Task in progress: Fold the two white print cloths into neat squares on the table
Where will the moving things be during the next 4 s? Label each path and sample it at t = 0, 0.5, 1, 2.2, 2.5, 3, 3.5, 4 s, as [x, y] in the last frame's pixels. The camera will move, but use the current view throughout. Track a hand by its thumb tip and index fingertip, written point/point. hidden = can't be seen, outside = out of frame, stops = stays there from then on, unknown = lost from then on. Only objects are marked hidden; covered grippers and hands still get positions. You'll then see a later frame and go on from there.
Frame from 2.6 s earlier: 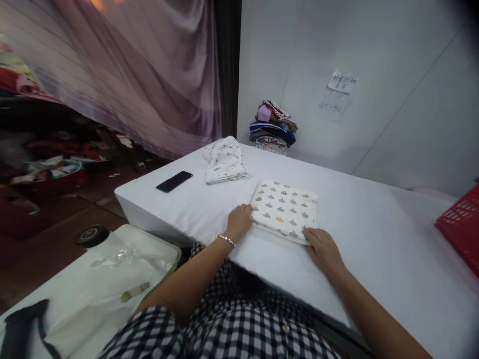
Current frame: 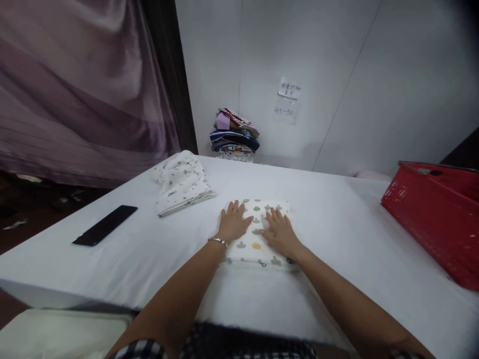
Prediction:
left hand: [251, 217]/[243, 204] [251, 216]/[244, 205] [251, 209]/[248, 201] [228, 259]/[233, 243] [222, 259]/[231, 240] [219, 265]/[229, 243] [208, 270]/[232, 246] [224, 269]/[232, 242]
right hand: [261, 230]/[267, 214] [267, 220]/[275, 208] [258, 212]/[264, 201] [285, 263]/[276, 247] [292, 262]/[279, 248] [293, 274]/[281, 252] [300, 263]/[281, 249] [302, 248]/[290, 236]

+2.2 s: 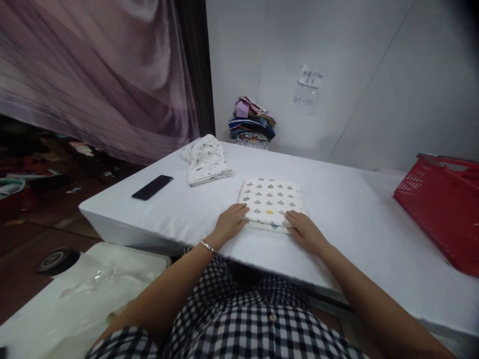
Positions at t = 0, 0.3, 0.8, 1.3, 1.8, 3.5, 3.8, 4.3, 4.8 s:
folded white mushroom-print cloth: [269, 203] [269, 203] [269, 203] [269, 203] [269, 202] [270, 217] [272, 214] stops
left hand: [245, 220]/[249, 209] [239, 220]/[247, 208] [237, 223]/[245, 209] [229, 225]/[248, 211] [241, 226]/[249, 207] unknown
right hand: [291, 228]/[284, 216] [297, 229]/[287, 218] [297, 237]/[288, 219] [304, 230]/[289, 218] [307, 216]/[297, 206] [305, 190]/[301, 191] [311, 208]/[311, 205] [304, 221]/[305, 222] [304, 219]/[304, 222]

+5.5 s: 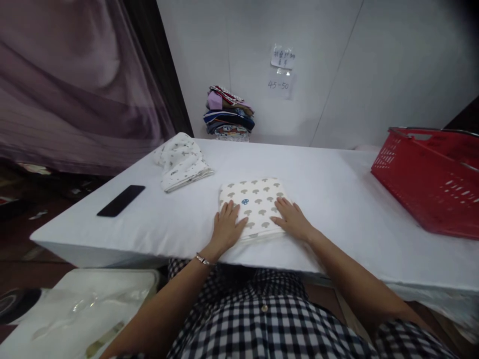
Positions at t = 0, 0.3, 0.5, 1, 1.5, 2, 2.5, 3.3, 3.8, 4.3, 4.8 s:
left hand: [244, 218]/[240, 206] [232, 232]/[232, 221] [226, 245]/[227, 235] [226, 244]/[225, 245] [227, 250]/[225, 246] [224, 251]/[224, 245] [223, 249]/[223, 248] [222, 253]/[223, 252] [226, 248]/[223, 249] [225, 246]/[224, 247] [229, 243]/[231, 230]
right hand: [273, 217]/[273, 201] [276, 218]/[274, 206] [268, 230]/[262, 224] [262, 233]/[256, 232] [260, 235]/[254, 233] [244, 246]/[236, 246] [236, 261]/[231, 255] [228, 271]/[228, 246] [234, 260]/[231, 248] [293, 228]/[292, 229] [298, 228]/[300, 218]

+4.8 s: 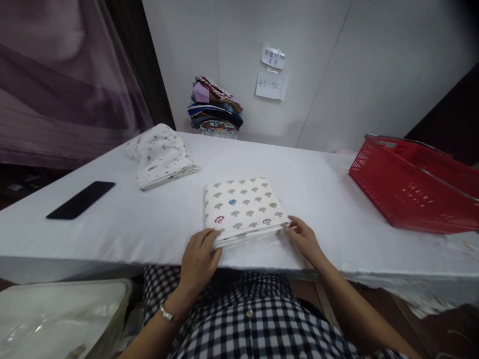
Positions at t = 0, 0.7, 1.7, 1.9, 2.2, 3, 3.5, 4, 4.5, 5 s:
folded white mushroom-print cloth: [242, 209] [244, 210] [243, 214] [243, 214] [243, 214] [237, 188] [236, 193] [235, 193] stops
left hand: [216, 246]/[219, 232] [216, 250]/[220, 237] [235, 198]/[228, 186] [233, 200]/[225, 189] [223, 197]/[217, 189] [214, 174]/[202, 165] [217, 183]/[215, 178] [191, 216]/[195, 211] [193, 215]/[196, 212] [193, 221]/[196, 212]
right hand: [286, 228]/[288, 218] [286, 223]/[284, 220] [243, 195]/[250, 181] [248, 194]/[254, 183] [253, 191]/[257, 182] [264, 186]/[273, 180] [256, 197]/[256, 186] [247, 212]/[244, 201] [238, 214]/[230, 207] [221, 215]/[215, 206]

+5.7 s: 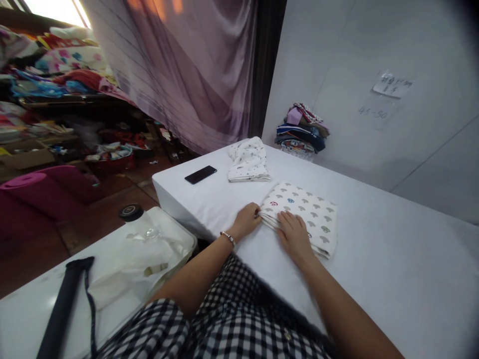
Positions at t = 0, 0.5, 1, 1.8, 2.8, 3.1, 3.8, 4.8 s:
folded white mushroom-print cloth: [299, 215] [298, 215] [296, 210] [292, 210] stops
left hand: [259, 217]/[260, 215] [258, 217]/[260, 212] [255, 205]/[254, 204] [268, 214]/[279, 204] [301, 246]/[303, 242] [301, 248]/[303, 242] [297, 233]/[298, 228] [299, 234]/[298, 230]
right hand: [280, 228]/[276, 214] [282, 229]/[276, 219] [288, 228]/[283, 220] [328, 218]/[330, 215] [327, 215]/[336, 212] [332, 218]/[343, 213] [331, 214]/[340, 212] [336, 217]/[343, 215]

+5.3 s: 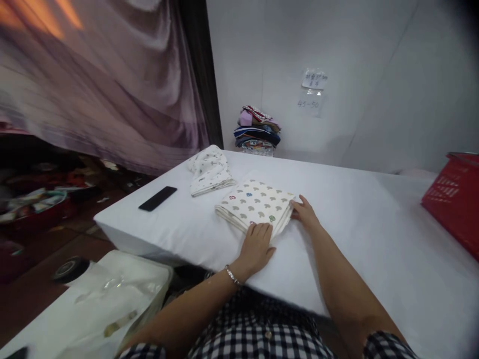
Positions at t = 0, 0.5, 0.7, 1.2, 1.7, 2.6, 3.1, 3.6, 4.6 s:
left hand: [274, 249]/[275, 229] [217, 215]/[221, 208] [216, 213]/[222, 206] [223, 213]/[227, 210] [223, 216]/[228, 210] [227, 214]/[229, 210] [226, 211]/[228, 209] [223, 212]/[227, 208] [224, 214]/[229, 214]
right hand: [291, 201]/[299, 195] [256, 223]/[254, 218] [251, 233]/[250, 228] [255, 229]/[252, 229] [254, 233]/[253, 231] [253, 231]/[253, 226] [257, 224]/[253, 219] [258, 229]/[247, 227] [255, 228]/[254, 230]

